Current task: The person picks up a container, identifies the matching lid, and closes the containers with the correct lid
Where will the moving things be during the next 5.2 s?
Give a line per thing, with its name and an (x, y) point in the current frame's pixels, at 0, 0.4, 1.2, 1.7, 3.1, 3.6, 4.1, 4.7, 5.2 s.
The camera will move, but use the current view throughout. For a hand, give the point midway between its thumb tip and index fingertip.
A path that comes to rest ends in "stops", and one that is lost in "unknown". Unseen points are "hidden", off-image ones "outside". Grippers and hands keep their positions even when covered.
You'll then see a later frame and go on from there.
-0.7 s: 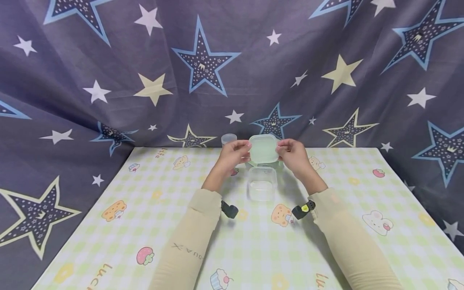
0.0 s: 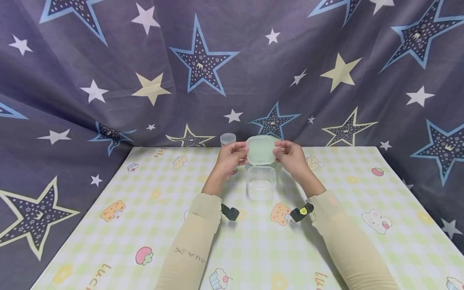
translucent square lid: (261, 150) (260, 150) (260, 151) (259, 150) (262, 156) (261, 154) (260, 156) (260, 160) (260, 161)
right hand: (268, 148) (267, 149) (266, 151) (268, 150) (269, 154) (267, 152) (265, 153) (263, 154) (261, 161)

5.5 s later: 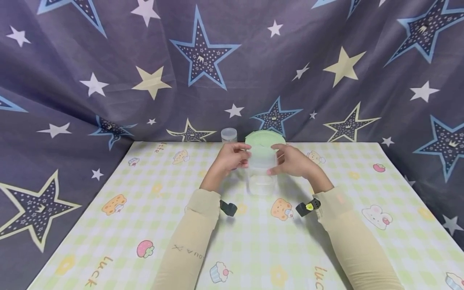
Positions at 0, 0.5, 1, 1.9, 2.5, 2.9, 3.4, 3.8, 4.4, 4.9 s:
translucent square lid: (262, 158) (262, 164) (262, 169) stops
left hand: (246, 152) (245, 157) (244, 162) (246, 166) (245, 167) (245, 166) (244, 167) (244, 161) (249, 179) (248, 184)
right hand: (263, 159) (262, 164) (261, 169) (262, 172) (261, 174) (261, 175) (262, 174) (265, 171) (264, 182) (263, 185)

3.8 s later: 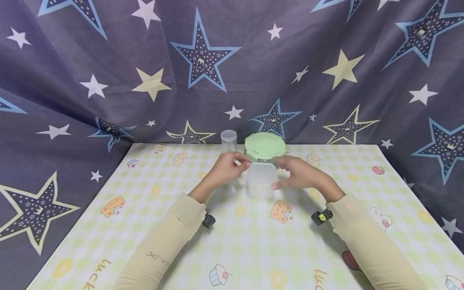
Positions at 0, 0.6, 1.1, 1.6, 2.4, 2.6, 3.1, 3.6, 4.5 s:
translucent square lid: (262, 174) (262, 174) (261, 174) (262, 174) (278, 171) (284, 170) (296, 165) (303, 160) (308, 147)
clear square plastic container: (262, 184) (262, 184) (261, 184) (262, 183) (278, 181) (284, 179) (295, 174) (303, 168) (309, 156)
left hand: (244, 163) (249, 181) (247, 185) (249, 185) (266, 182) (271, 180) (281, 175) (289, 169) (296, 156)
right hand: (265, 173) (264, 184) (262, 187) (264, 186) (280, 183) (285, 181) (296, 175) (304, 169) (311, 157)

